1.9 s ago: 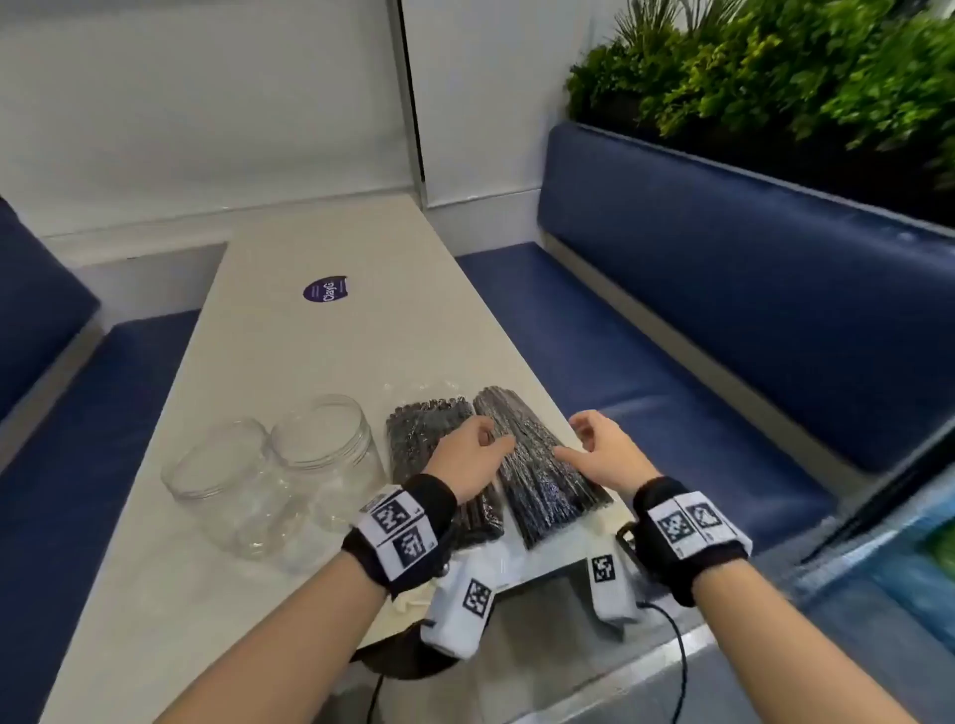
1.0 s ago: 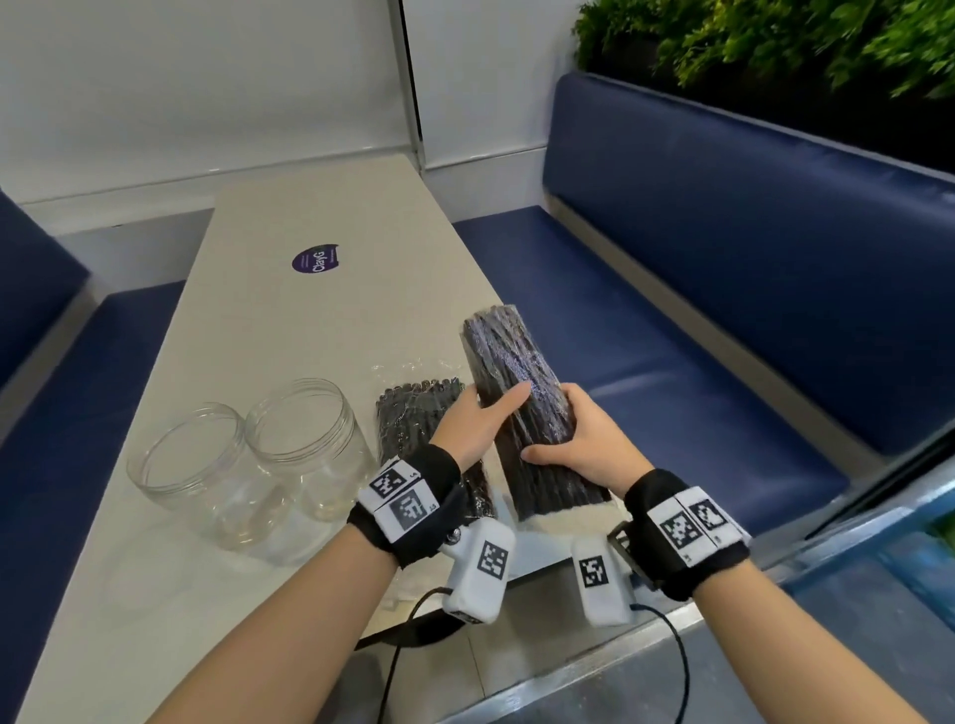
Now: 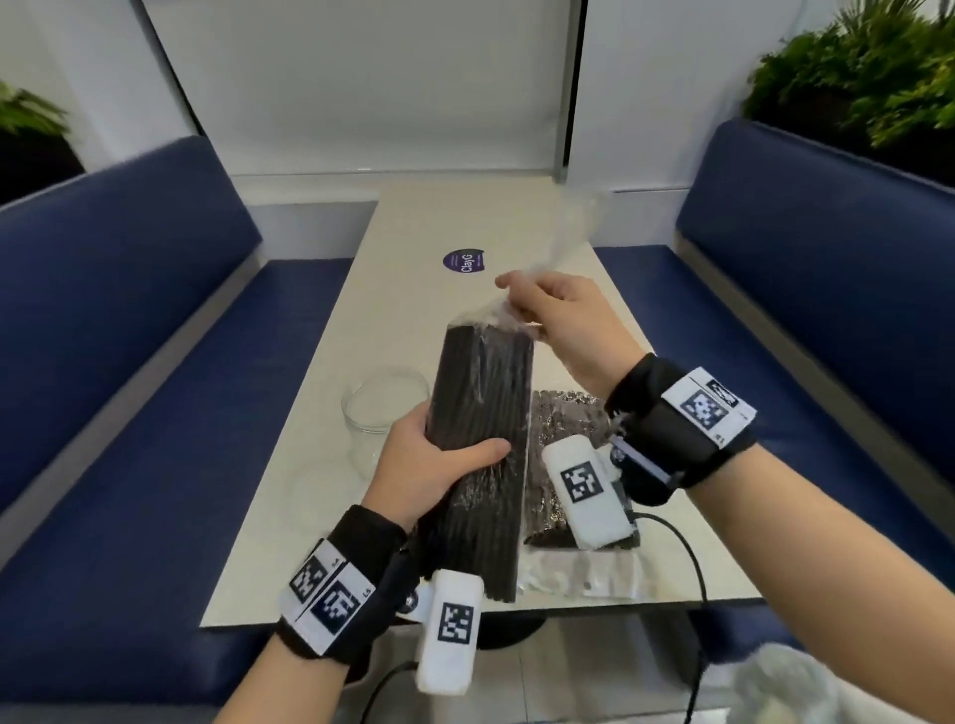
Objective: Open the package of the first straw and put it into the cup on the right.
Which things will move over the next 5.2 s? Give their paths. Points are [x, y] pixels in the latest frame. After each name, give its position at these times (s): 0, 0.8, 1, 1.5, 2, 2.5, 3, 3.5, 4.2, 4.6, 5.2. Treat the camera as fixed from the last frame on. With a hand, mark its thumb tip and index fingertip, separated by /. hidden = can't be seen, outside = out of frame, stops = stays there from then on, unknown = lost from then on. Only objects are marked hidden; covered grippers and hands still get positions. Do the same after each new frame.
bundle of thin black straws: [480, 455] [438, 474] [441, 471] [451, 483] [446, 480] [439, 473] [439, 481] [430, 467] [428, 475] [418, 462] [410, 488]
plain clear plastic wrapper: [486, 396] [447, 407] [451, 403] [463, 414] [460, 408] [449, 405] [457, 386] [457, 343] [439, 374] [410, 366] [394, 410]
left hand: [505, 445]/[481, 410] [472, 465]/[443, 425] [467, 463]/[444, 424] [480, 478]/[456, 434] [474, 481]/[450, 435] [463, 469]/[437, 427] [466, 483]/[440, 437] [459, 476]/[425, 430] [461, 524]/[420, 479] [453, 530]/[425, 490] [412, 526]/[395, 452]
right hand: [507, 277]/[491, 293] [447, 321]/[455, 325] [464, 316]/[463, 314] [458, 320]/[480, 331] [464, 307]/[478, 318] [458, 315]/[468, 322] [472, 289]/[469, 301] [490, 245]/[475, 255] [394, 491]/[407, 430] [389, 514]/[397, 445] [391, 529]/[394, 469]

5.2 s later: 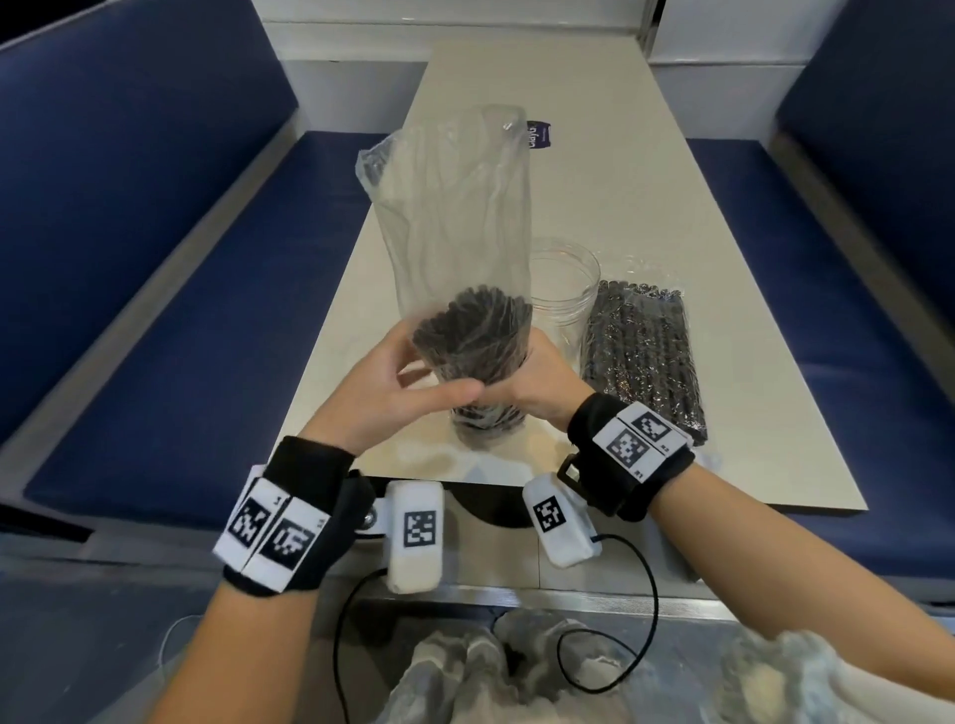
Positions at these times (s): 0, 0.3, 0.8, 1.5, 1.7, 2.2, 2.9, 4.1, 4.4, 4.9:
bundle of thin black straws: [477, 355] [477, 347] [486, 344] [496, 334] [489, 337] [505, 339] [531, 336] [518, 317] [506, 283] [433, 250]
plain clear plastic wrapper: [466, 269] [473, 276] [485, 359] [494, 355] [486, 370] [502, 386] [506, 408] [487, 405] [477, 391] [395, 352]
left hand: [483, 389]/[463, 316] [534, 361]/[496, 325] [533, 397]/[515, 358] [521, 395]/[503, 360] [515, 420]/[504, 391] [556, 398]/[519, 347] [527, 400]/[525, 364] [518, 407]/[508, 378] [508, 402]/[499, 380] [421, 360]/[413, 342]
right hand: [455, 394]/[456, 338] [461, 408]/[456, 369] [483, 422]/[504, 291] [451, 367]/[475, 306] [451, 385]/[471, 322] [467, 385]/[477, 357] [479, 384]/[513, 329] [469, 335]/[500, 294] [443, 296]/[481, 248] [558, 263]/[584, 161]

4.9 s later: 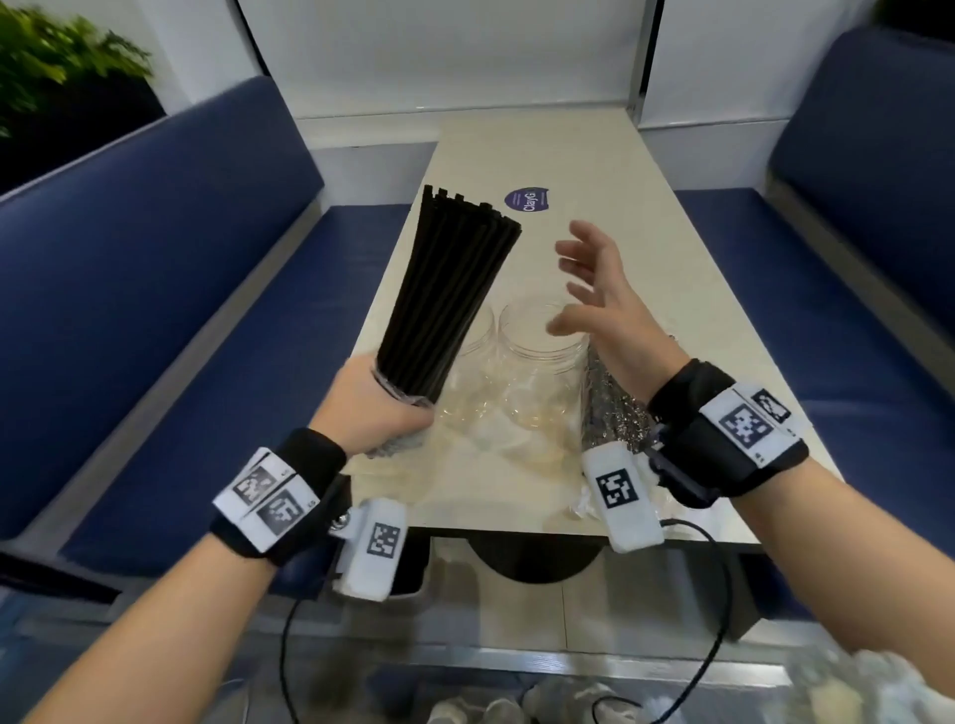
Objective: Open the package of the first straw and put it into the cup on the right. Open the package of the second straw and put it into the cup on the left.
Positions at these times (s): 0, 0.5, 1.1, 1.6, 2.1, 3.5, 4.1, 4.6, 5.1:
bundle of thin black straws: [433, 313] [444, 294] [494, 297] [527, 322] [523, 324] [514, 278] stops
bundle of thick black straws: [615, 406] [615, 406] [615, 406] [615, 406] [615, 406] [658, 399] [666, 368] [549, 360] [524, 392]
plain clear plastic wrapper: [400, 406] [325, 341] [320, 207] [426, 180] [389, 128] [725, 407] [712, 446] [643, 425] [637, 428]
printed plastic straw bag: [615, 406] [615, 406] [615, 406] [615, 406] [615, 406] [656, 409] [666, 378] [554, 340] [528, 372]
left hand: [425, 412]/[416, 396] [388, 351]/[386, 327] [427, 296]/[433, 282] [511, 284]/[499, 272] [490, 227]/[521, 194] [645, 425]/[603, 421] [663, 426]/[620, 395] [541, 453]/[499, 410] [516, 476]/[476, 415]
right hand: [539, 321]/[559, 233] [509, 351]/[569, 284] [535, 350]/[588, 270] [521, 353]/[553, 287] [511, 352]/[551, 286] [741, 419]/[744, 373] [702, 464]/[702, 450] [611, 404]/[626, 386] [611, 420]/[609, 405]

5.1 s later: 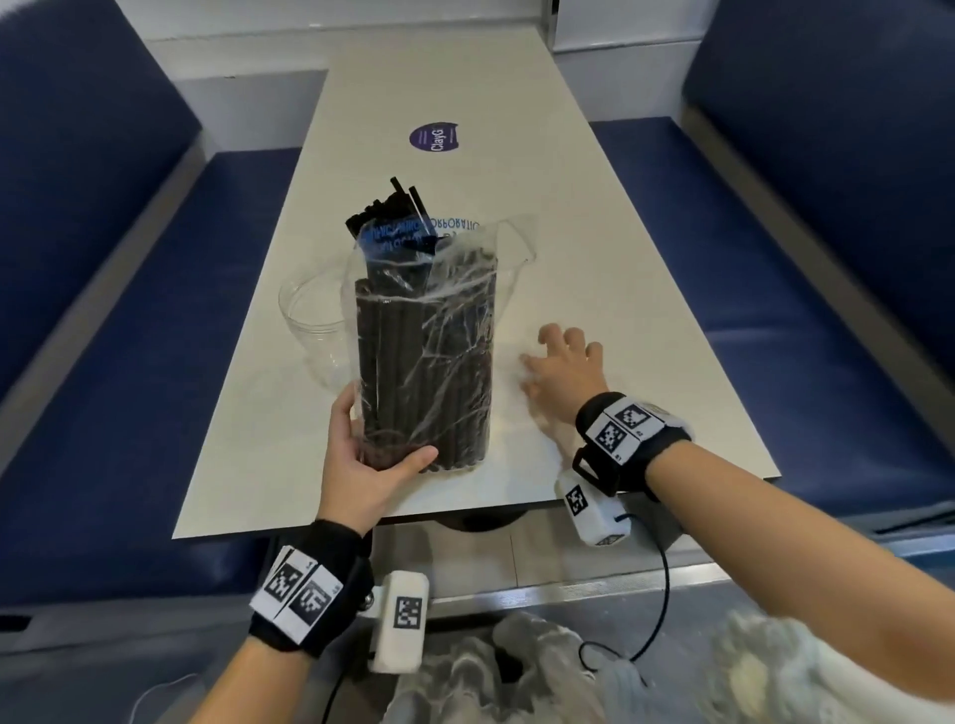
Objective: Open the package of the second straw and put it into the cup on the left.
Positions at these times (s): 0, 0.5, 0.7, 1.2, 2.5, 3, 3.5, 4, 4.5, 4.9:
bundle of thick black straws: [427, 366] [418, 367] [419, 369] [404, 388] [395, 391] [399, 387] [405, 373] [410, 372] [396, 367] [410, 370]
plain clear plastic wrapper: [555, 385] [548, 346] stops
printed plastic straw bag: [428, 343] [419, 349] [419, 351] [403, 365] [401, 433] [407, 442] [411, 437] [417, 442] [418, 432] [408, 455]
left hand: [430, 456]/[379, 396] [427, 452]/[397, 414] [426, 451]/[399, 410] [405, 426]/[353, 352] [409, 415]/[347, 294] [428, 428]/[367, 332] [436, 411]/[376, 328] [450, 414]/[381, 342] [424, 413]/[361, 360] [417, 459]/[367, 374]
right hand: [529, 379]/[527, 363] [528, 366]/[523, 318] [482, 317]/[486, 228] [423, 321]/[419, 316] [427, 349]/[374, 282] [381, 333]/[367, 293] [383, 387]/[411, 304] [398, 380]/[417, 310] [371, 431]/[396, 321] [385, 424]/[415, 323]

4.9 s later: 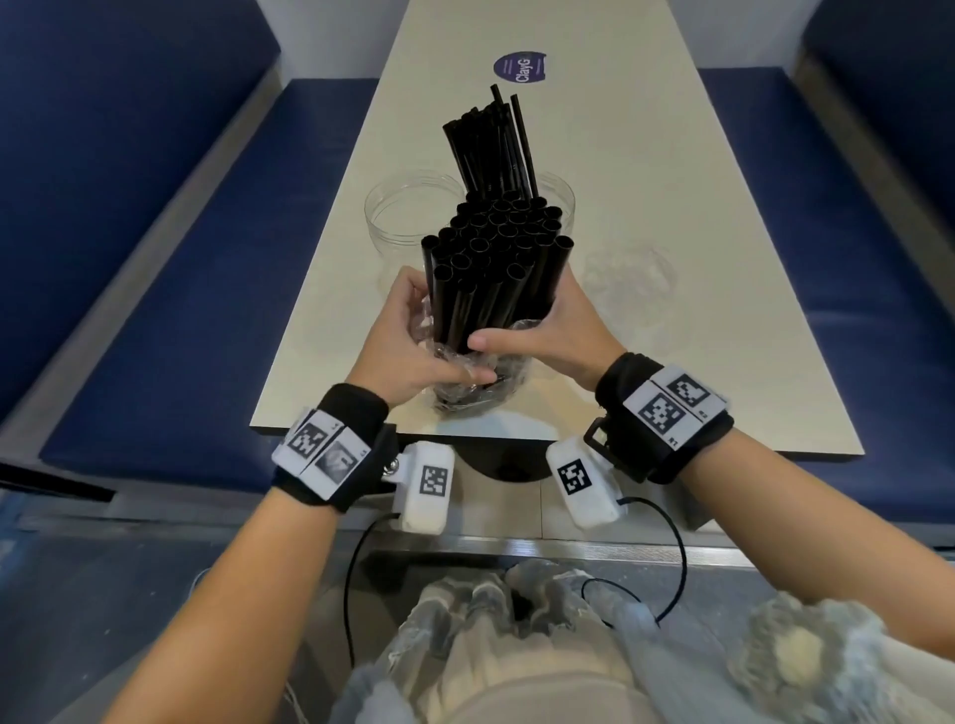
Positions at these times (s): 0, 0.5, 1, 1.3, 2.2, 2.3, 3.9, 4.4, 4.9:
bundle of thick black straws: [489, 291] [487, 289] [479, 285] [478, 301] [453, 262] [433, 251] [294, 213] [343, 211] [358, 199]
printed plastic straw bag: [477, 376] [485, 383] [480, 387] [479, 399] [458, 397] [444, 392] [203, 268] [229, 230] [226, 177]
left hand: [487, 380]/[448, 288] [514, 367]/[476, 310] [506, 364]/[473, 321] [502, 389]/[476, 340] [487, 378]/[451, 319] [476, 368]/[442, 308] [224, 291]/[235, 218] [226, 240]/[275, 185] [239, 201]/[286, 153]
right hand: [465, 336]/[501, 242] [457, 340]/[499, 250] [453, 349]/[491, 260] [456, 372]/[491, 290] [435, 349]/[472, 258] [419, 340]/[455, 250] [363, 307]/[439, 177] [381, 310]/[469, 175] [392, 315]/[458, 217]

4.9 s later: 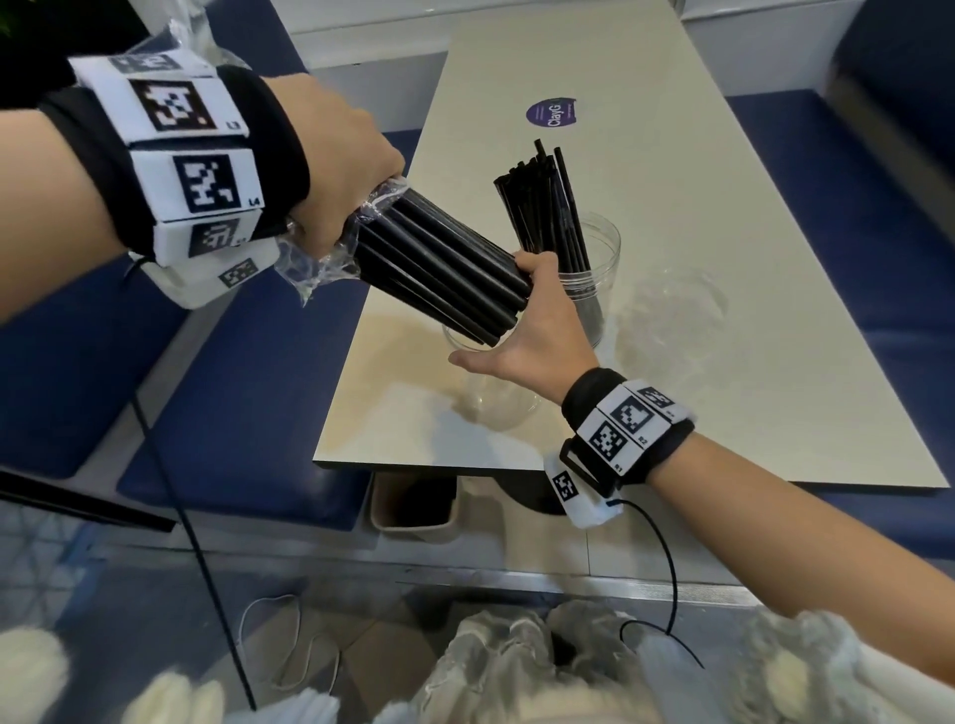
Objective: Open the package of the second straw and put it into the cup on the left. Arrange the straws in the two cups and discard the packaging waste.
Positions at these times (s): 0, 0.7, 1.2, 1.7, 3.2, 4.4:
bundle of thick black straws: [418, 251] [427, 254] [442, 259] [446, 270] [465, 253] [465, 253]
printed plastic straw bag: [306, 239] [272, 73] [373, 125] [338, 85] [415, 298] [679, 304]
left hand: [316, 259]/[356, 215] [362, 214]/[380, 169] [432, 250]/[459, 217] [395, 204]/[447, 178] [400, 285]/[393, 240] [614, 296]/[517, 273]
right hand: [449, 355]/[507, 261] [443, 354]/[493, 273] [430, 351]/[481, 276] [407, 332]/[468, 245] [486, 375]/[509, 256] [601, 361]/[624, 331]

